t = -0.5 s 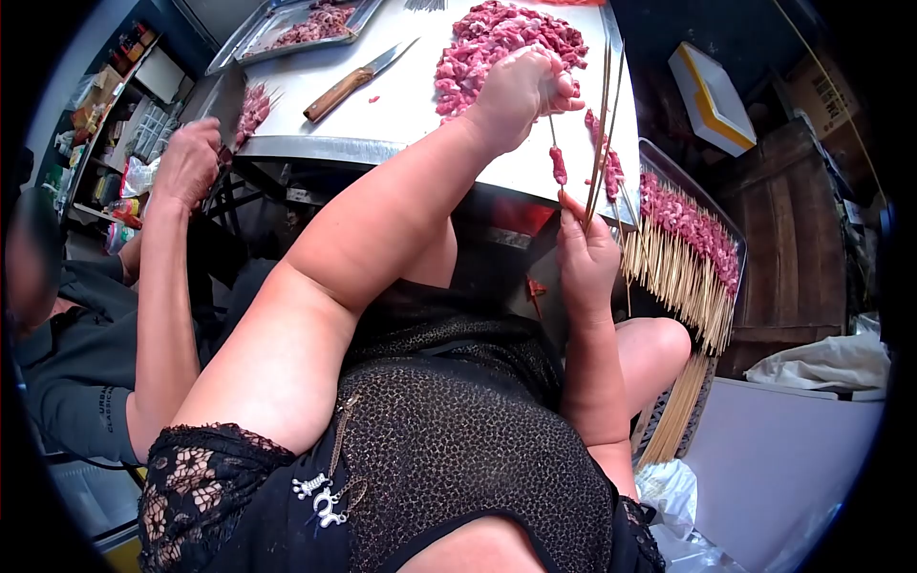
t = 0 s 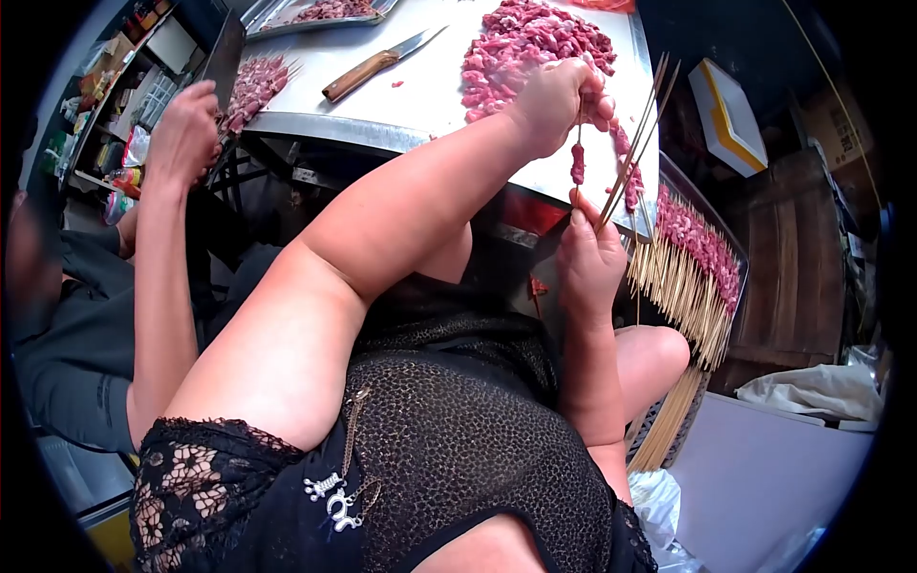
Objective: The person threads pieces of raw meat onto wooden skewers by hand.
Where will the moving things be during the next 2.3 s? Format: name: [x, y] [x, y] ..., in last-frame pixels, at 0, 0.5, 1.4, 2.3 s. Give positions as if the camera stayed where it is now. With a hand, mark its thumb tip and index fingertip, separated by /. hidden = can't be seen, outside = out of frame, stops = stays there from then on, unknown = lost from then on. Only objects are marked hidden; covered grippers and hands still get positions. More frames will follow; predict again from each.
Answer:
wooden skewer with meat: [577, 163] [620, 145] [618, 163] [573, 181]
bunch of bare wooden skewers: [636, 143] [672, 136] [665, 154] [616, 162]
piece of raw meat: [589, 95] [618, 100] [623, 144] hidden
left hand: [589, 75]/[605, 90] [586, 46]/[596, 70] [626, 115]/[633, 126] [532, 18]/[549, 29]
right hand: [578, 214]/[572, 191] [618, 195]/[611, 174] [609, 210]/[608, 190] [578, 230]/[571, 213]

